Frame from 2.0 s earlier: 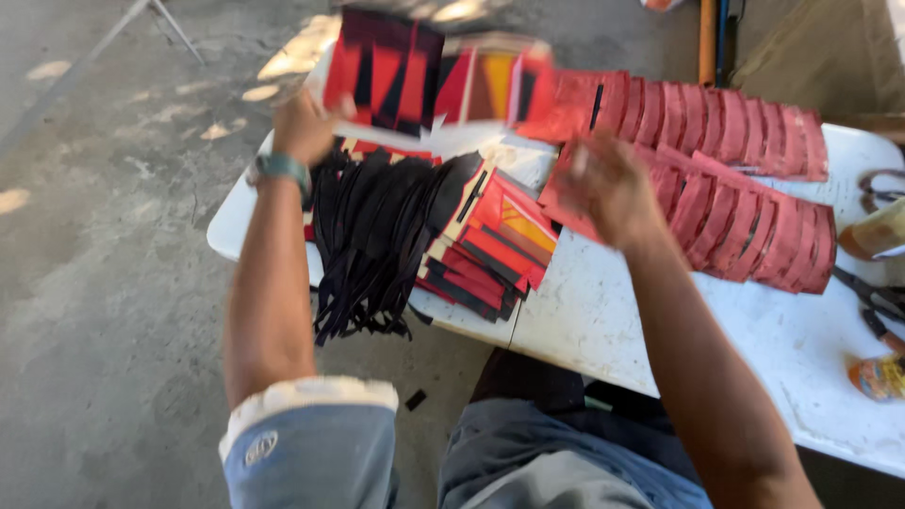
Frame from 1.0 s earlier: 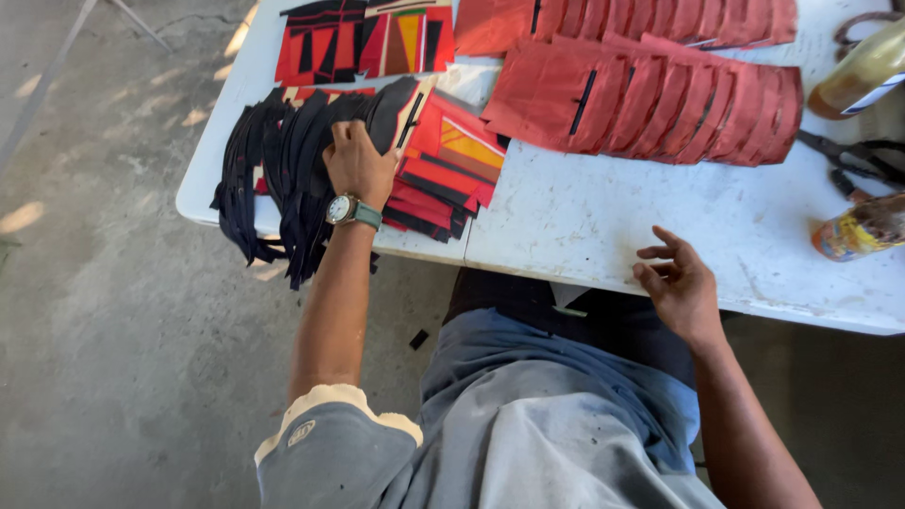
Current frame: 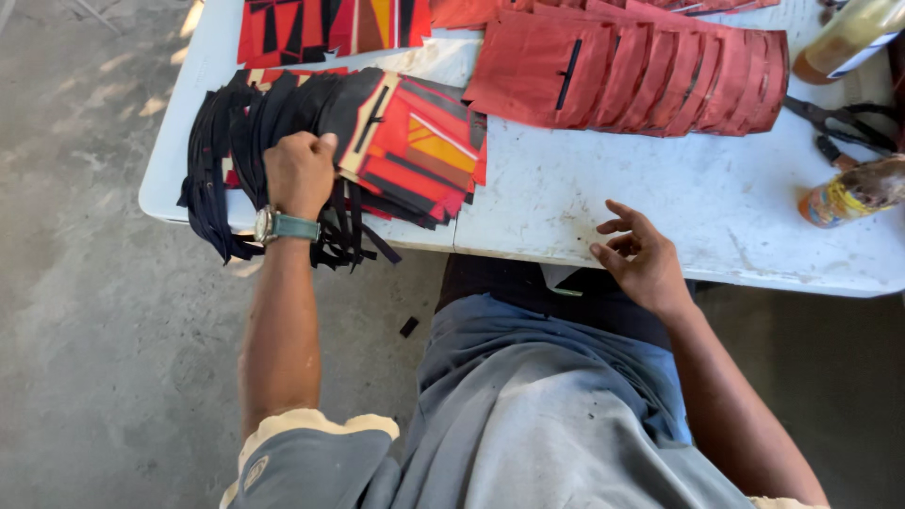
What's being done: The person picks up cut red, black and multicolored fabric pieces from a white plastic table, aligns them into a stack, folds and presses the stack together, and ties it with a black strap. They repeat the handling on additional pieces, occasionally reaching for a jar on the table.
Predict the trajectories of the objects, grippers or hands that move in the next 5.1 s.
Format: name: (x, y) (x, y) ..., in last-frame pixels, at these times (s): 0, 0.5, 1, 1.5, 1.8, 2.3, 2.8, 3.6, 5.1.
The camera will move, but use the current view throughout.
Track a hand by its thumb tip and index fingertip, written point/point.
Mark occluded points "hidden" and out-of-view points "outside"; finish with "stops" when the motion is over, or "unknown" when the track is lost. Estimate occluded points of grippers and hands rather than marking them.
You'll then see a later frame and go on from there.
small glass glue jar: (837, 201) (837, 201) (837, 201) (807, 197) (720, 205) (799, 192) (807, 191) stops
glue-crusted jar lid: (880, 182) (880, 182) (880, 182) (832, 183) (733, 190) outside (848, 246) stops
patterned zipper panel with white stripe: (410, 139) (407, 153) (397, 154) (420, 172) (436, 168) (436, 168) (436, 168) (423, 175) (662, 173)
left hand: (339, 138)/(323, 148) (326, 153)/(313, 165) (332, 169)/(300, 161) (354, 180)/(330, 166) (663, 249)/(665, 155) (811, 234)/(803, 169) (591, 202)/(586, 176) (369, 180)/(339, 167) (616, 185)/(618, 168)
right hand: (597, 248)/(611, 204) (607, 242)/(629, 192) (903, 210)/outside (796, 210)/(872, 120) (709, 216)/(778, 138) outside (832, 271)/(888, 268) (777, 231)/(800, 187) (745, 244)/(745, 205)

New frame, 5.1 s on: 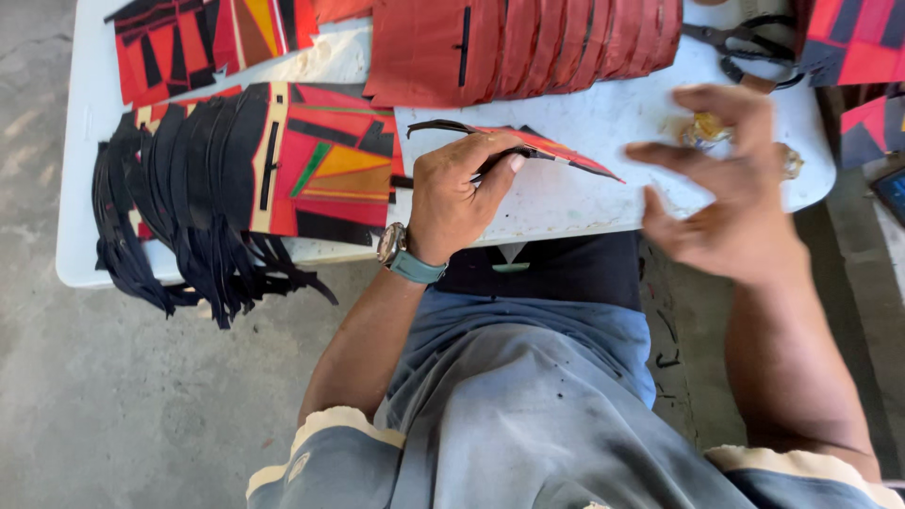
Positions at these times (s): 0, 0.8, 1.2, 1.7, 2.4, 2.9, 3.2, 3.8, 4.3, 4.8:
patterned zipper panel with white stripe: (534, 147) (528, 138) (511, 165) (517, 178) stops
patterned zipper panel with yellow triangle: (322, 163) (322, 163) (322, 163) (322, 163) (322, 163) (326, 168) (320, 168) (416, 182) (475, 181) (545, 130)
left hand: (516, 159)/(513, 142) (514, 153)/(510, 140) (379, 206)/(364, 170) (316, 202)/(247, 192) (310, 209)/(238, 196) (311, 207)/(232, 199) (268, 206)/(232, 190) (398, 129)/(399, 78) (461, 122)/(461, 97) (480, 202)/(489, 178)
right hand: (655, 191)/(644, 153) (597, 175)/(567, 154) (539, 264)/(538, 177) (540, 253)/(547, 167) (462, 155)/(478, 72) (414, 225)/(409, 130) (383, 252)/(363, 165) (529, 173)/(503, 88) (514, 169)/(475, 91) (605, 147)/(665, 59)

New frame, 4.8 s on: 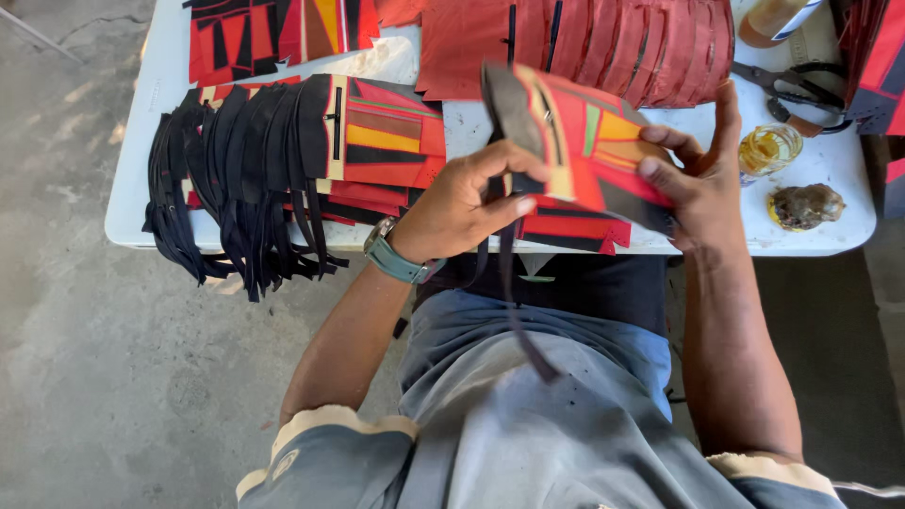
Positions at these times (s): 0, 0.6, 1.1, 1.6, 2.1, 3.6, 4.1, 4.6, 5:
patterned zipper panel with yellow triangle: (591, 146) (569, 192) (569, 192) (569, 192) (569, 192) (569, 192) (569, 192) hidden hidden
patterned zipper panel with yellow stripe: (373, 133) (373, 133) (380, 130) (390, 125) (429, 116) (614, 172) (590, 161) (557, 197) (557, 197)
left hand: (521, 207)/(533, 184) (336, 171)/(290, 150) (346, 172)/(298, 147) (342, 162)/(292, 137) (406, 139)/(402, 117) (557, 149)/(556, 132) (520, 215)/(529, 182) (354, 180)/(299, 160) (339, 173)/(298, 164)
right hand: (646, 170)/(714, 92) (670, 191)/(695, 139) (760, 182)/(772, 155) (728, 195)/(750, 154) (775, 193)/(791, 163) (604, 182)/(579, 140) (612, 210)/(598, 182) (583, 259)/(578, 180) (567, 255)/(587, 166)

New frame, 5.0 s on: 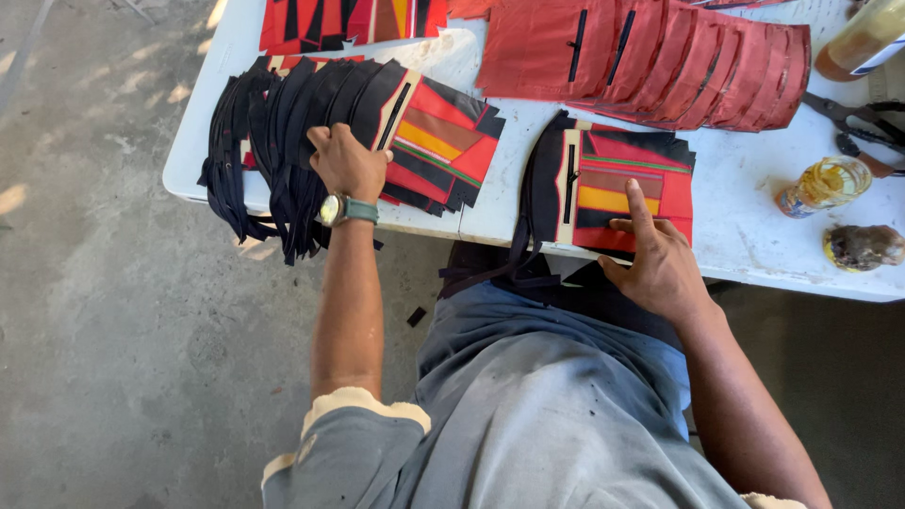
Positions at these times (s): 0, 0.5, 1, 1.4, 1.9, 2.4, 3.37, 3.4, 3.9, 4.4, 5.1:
patterned zipper panel with yellow stripe: (427, 136) (425, 135) (453, 101) (595, 198) (640, 219) (637, 229) (702, 144) (710, 132) (762, 207) (787, 209) (770, 170)
left hand: (387, 155)/(350, 140) (376, 146)/(344, 130) (429, 100)/(414, 62) (578, 159)/(581, 128) (624, 189)/(614, 163) (613, 192)/(603, 168) (641, 155)/(649, 127) (636, 154)/(649, 125) (656, 173)/(644, 155) (689, 193)/(675, 177) (701, 200)/(714, 162)
right hand: (604, 265)/(638, 177) (601, 265)/(643, 176) (560, 222)/(618, 135) (612, 217)/(654, 119) (641, 224)/(646, 147) (633, 230)/(637, 156) (692, 229)/(765, 146) (718, 228)/(780, 156) (813, 220)/(829, 197) (790, 219)/(818, 174) (802, 213)/(784, 137)

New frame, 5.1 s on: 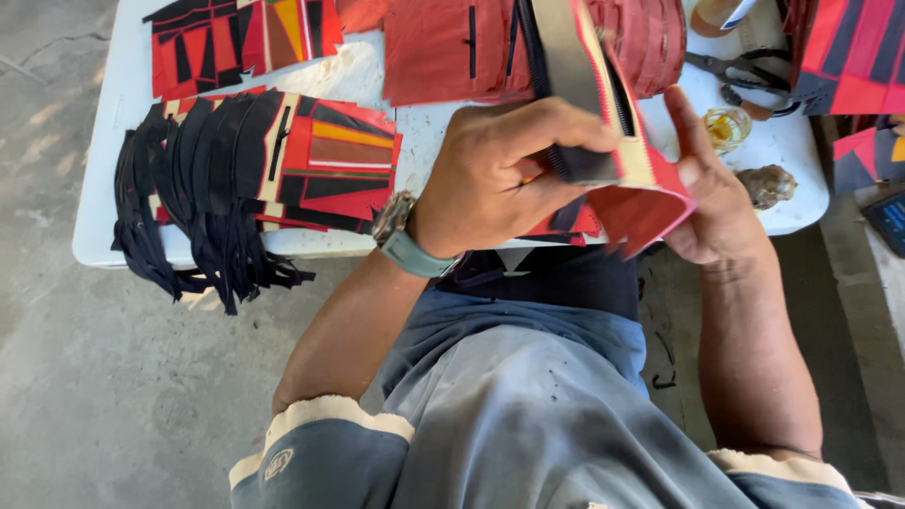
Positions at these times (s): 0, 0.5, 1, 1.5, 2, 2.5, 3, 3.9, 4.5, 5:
patterned zipper panel with yellow stripe: (615, 148) (532, 178) (537, 171) (537, 171) (537, 171) (537, 171) (537, 171) (537, 171) hidden hidden
patterned zipper panel with yellow stripe: (328, 156) (328, 156) (328, 156) (317, 156) (344, 155) (449, 178) (521, 221) (522, 221) (544, 172) (552, 177)
left hand: (586, 180)/(584, 144) (480, 245)/(490, 206) (308, 204)/(233, 184) (287, 206)/(231, 192) (306, 200)/(296, 171) (438, 132)/(424, 116) (492, 152)/(484, 133) (526, 148)/(512, 132) (385, 220)/(352, 180) (301, 184)/(249, 177)
right hand: (690, 171)/(669, 100) (613, 202)/(663, 129) (715, 180)/(739, 135) (694, 179)/(723, 136) (737, 186)/(757, 149) (586, 187)/(585, 144) (536, 182)/(555, 118) (569, 216)/(627, 113) (563, 231)/(536, 172) (558, 250)/(549, 165)

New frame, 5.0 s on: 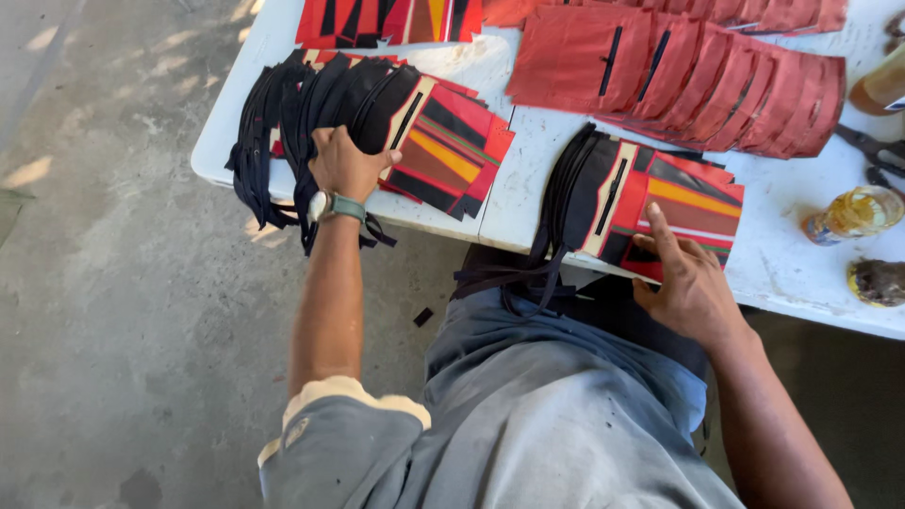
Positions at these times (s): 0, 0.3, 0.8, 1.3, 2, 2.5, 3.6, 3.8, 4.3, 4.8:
patterned zipper panel with yellow stripe: (436, 141) (442, 149) (554, 120) (796, 241) (760, 209) (677, 200) (721, 211) stops
patterned zipper panel with yellow triangle: hidden hidden hidden (463, 139) (463, 139) (463, 139) (464, 153) (469, 163) (651, 142) (746, 257)
left hand: (402, 155)/(358, 136) (399, 160)/(360, 140) (503, 132)/(498, 116) (636, 177)/(656, 155) (686, 146)/(710, 119) (496, 235)/(489, 194) (424, 168)/(386, 146) (423, 165)/(395, 142) (608, 158)/(598, 108) (678, 192)/(657, 172)
right hand: (638, 287)/(658, 201) (629, 285)/(664, 200) (541, 208)/(611, 130) (689, 256)/(734, 179) (697, 256)/(823, 179) (660, 264)/(652, 208) (549, 244)/(611, 150) (553, 247)/(619, 154) (628, 192)/(748, 117) (693, 255)/(716, 173)

